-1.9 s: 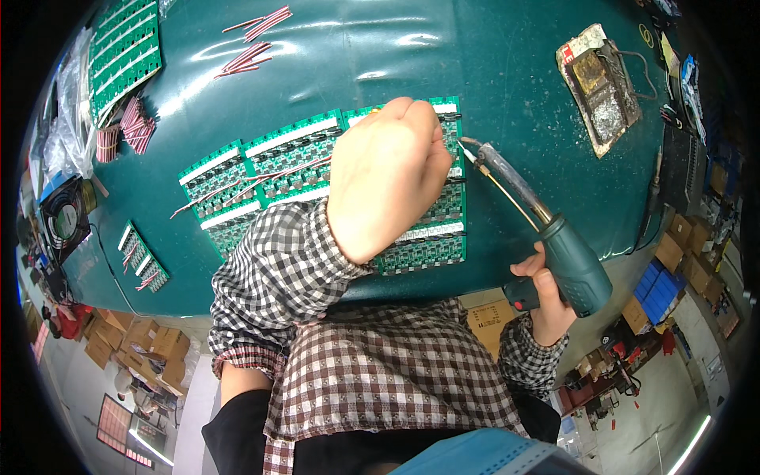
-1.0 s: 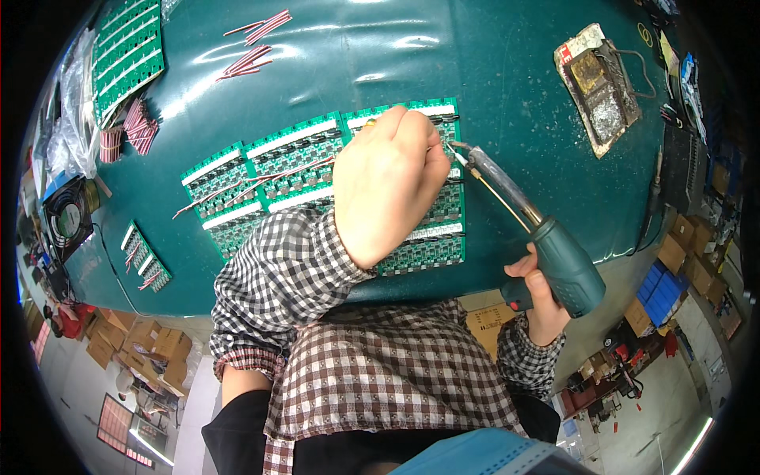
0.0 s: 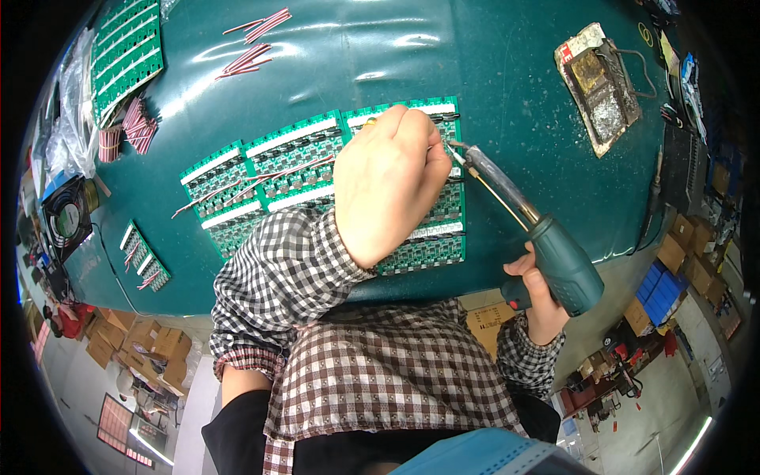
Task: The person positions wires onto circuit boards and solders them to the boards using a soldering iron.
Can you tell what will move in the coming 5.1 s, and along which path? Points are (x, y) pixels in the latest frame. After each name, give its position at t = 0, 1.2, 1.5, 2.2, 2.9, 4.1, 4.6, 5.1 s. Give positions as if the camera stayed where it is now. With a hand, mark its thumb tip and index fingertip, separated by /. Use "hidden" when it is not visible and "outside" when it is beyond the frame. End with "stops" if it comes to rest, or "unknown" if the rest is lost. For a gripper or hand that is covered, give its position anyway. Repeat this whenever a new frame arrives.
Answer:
green soldering gun: (551, 242) (550, 245) (557, 244) (647, 223) (574, 251) (556, 250) (564, 254) (598, 228)
right hand: (526, 270)/(530, 241) (525, 269)/(532, 241) (529, 272)/(535, 241) (630, 232)/(634, 221) (546, 285)/(549, 251) (514, 285)/(546, 250) (520, 288)/(562, 247) (591, 258)/(572, 228)

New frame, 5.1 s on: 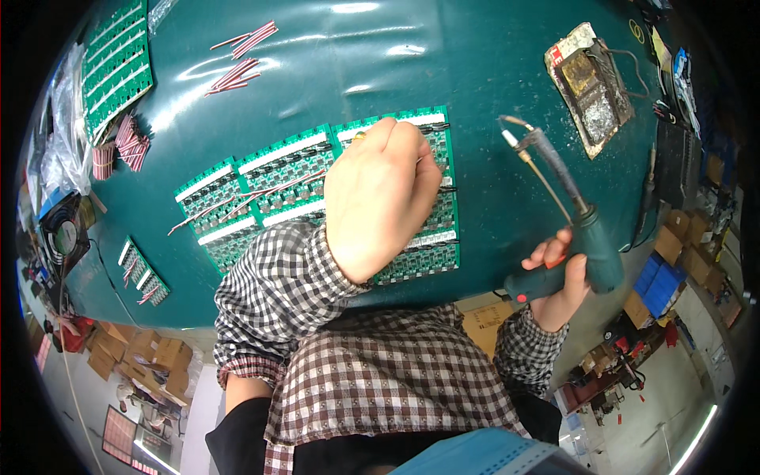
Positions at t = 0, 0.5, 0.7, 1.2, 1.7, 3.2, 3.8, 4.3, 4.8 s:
green soldering gun: (589, 229) (596, 219) (598, 220) (601, 222) (604, 218) (575, 205) (578, 170) (590, 182) (584, 170)
green circuit board panel: (435, 214) (435, 214) (435, 214) (410, 199) (466, 244) (431, 246) (431, 246) (461, 174) (454, 173)
green circuit board panel: (292, 199) (292, 199) (292, 199) (292, 199) (292, 199) (319, 250) (337, 223) (313, 227) (313, 227)
green circuit board panel: (221, 218) (221, 218) (221, 218) (221, 218) (221, 218) (231, 274) (245, 245) (231, 246) (231, 246)
short red and white wire: hidden (419, 159) (419, 159) (419, 159) (450, 200) hidden hidden hidden hidden
left hand: (421, 164)/(415, 158) (322, 239)/(314, 218) (342, 268)/(347, 243) (407, 134)/(390, 92) (428, 173)/(410, 141) (308, 279)/(287, 226) (343, 228)/(325, 170) (457, 239)/(483, 182) (437, 255)/(452, 191)
right hand: (582, 259)/(563, 230) (596, 242)/(571, 215) (598, 244)/(573, 215) (598, 247)/(577, 217) (600, 242)/(582, 214) (571, 224)/(549, 193) (576, 188)/(551, 160) (590, 204)/(566, 176) (584, 190)/(557, 167)

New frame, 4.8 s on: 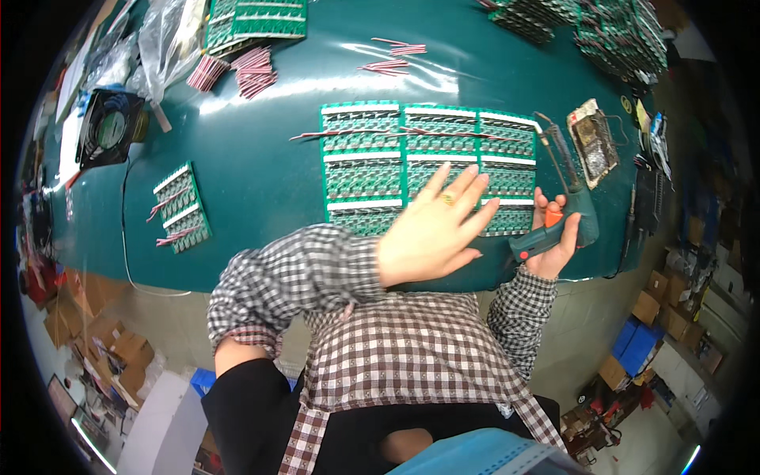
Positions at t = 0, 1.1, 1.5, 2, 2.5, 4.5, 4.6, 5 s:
green soldering gun: (579, 202) (598, 217) (589, 220) (578, 215) (573, 213) (504, 230) stops
short red and white wire: hidden hidden hidden (383, 48) (385, 46) (362, 170) stops
left hand: (472, 253)/(493, 200) (386, 59)/(381, 54) (392, 60)/(383, 60) (386, 49)/(381, 47) (385, 45)/(377, 47) (370, 166)/(364, 161) stops
right hand: (579, 216)/(560, 199) (594, 235)/(579, 212) (586, 238)/(570, 215) (573, 234)/(559, 210) (568, 236)/(557, 209) (491, 257)/(487, 232) stops

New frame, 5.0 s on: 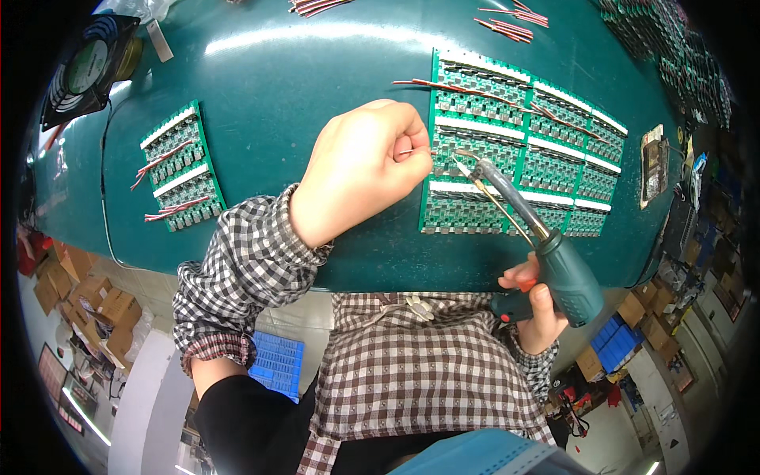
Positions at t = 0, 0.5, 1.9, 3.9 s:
left hand: (418, 151)/(412, 143) (418, 149)/(411, 140) (412, 144)/(408, 137) (409, 137)/(403, 131)
right hand: (540, 289)/(535, 249) (528, 289)/(529, 253) (516, 279)/(523, 246) (521, 278)/(528, 240)

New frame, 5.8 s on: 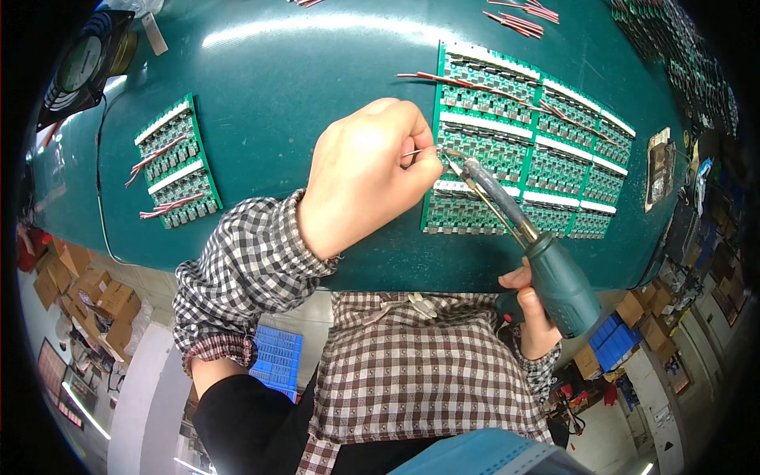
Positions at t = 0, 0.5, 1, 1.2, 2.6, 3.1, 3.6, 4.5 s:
green soldering gun: (551, 262) (553, 264) (553, 262) (552, 263) (548, 259) (547, 258) (557, 257) (600, 245)
short red and white wire: (417, 152) (417, 151) (415, 150) (415, 149) (415, 148) (413, 148) (413, 145) (399, 140)
left hand: (421, 150)/(413, 146) (419, 148)/(414, 142) (418, 147)/(413, 141) (418, 149)/(411, 146) (415, 146)/(413, 141) (415, 145)/(411, 140) (415, 143)/(410, 138) outside
right hand: (520, 291)/(524, 261) (522, 291)/(528, 258) (524, 292)/(530, 258) (524, 291)/(528, 256) (514, 289)/(522, 254) (515, 289)/(523, 253) (526, 288)/(535, 250) (584, 278)/(575, 240)

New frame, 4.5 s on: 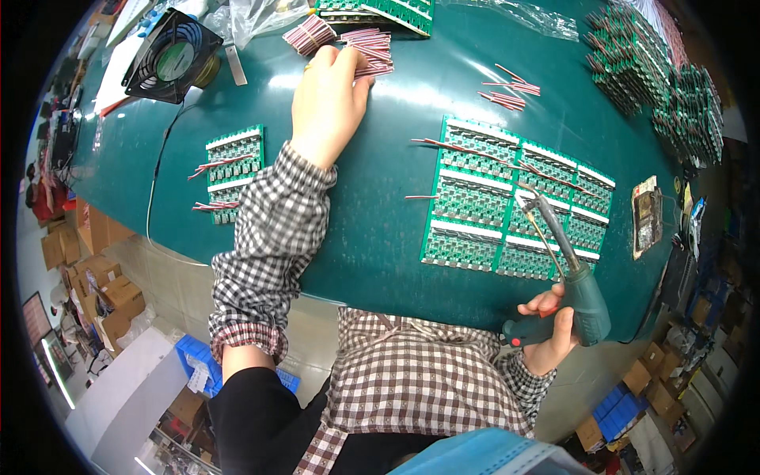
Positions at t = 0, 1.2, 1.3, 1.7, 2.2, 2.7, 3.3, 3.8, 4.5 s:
green soldering gun: (581, 285) (583, 282) (582, 281) (582, 281) (576, 292) (558, 295) (663, 380) (631, 325) (584, 304)
small bunch of red and white wires: (372, 68) (400, 122) (397, 131) stops
short red and white wire: hidden hidden hidden (406, 139) (443, 194) (437, 201) (420, 198) (429, 200) (438, 204)
left hand: (371, 80)/(362, 72) (384, 119)/(376, 117) (384, 117)/(376, 114) (411, 145)/(409, 140) (440, 193)/(441, 187) (441, 202)/(436, 196) (427, 201)/(424, 196) (438, 205)/(435, 200) (443, 205)/(442, 201)
right hand: (566, 312)/(560, 284) (585, 302)/(557, 285) (584, 303)/(556, 285) (584, 305)/(557, 287) (563, 318)/(555, 288) (546, 319)/(543, 288) (649, 367)/(650, 352) (623, 337)/(617, 317) (578, 329)/(564, 304)

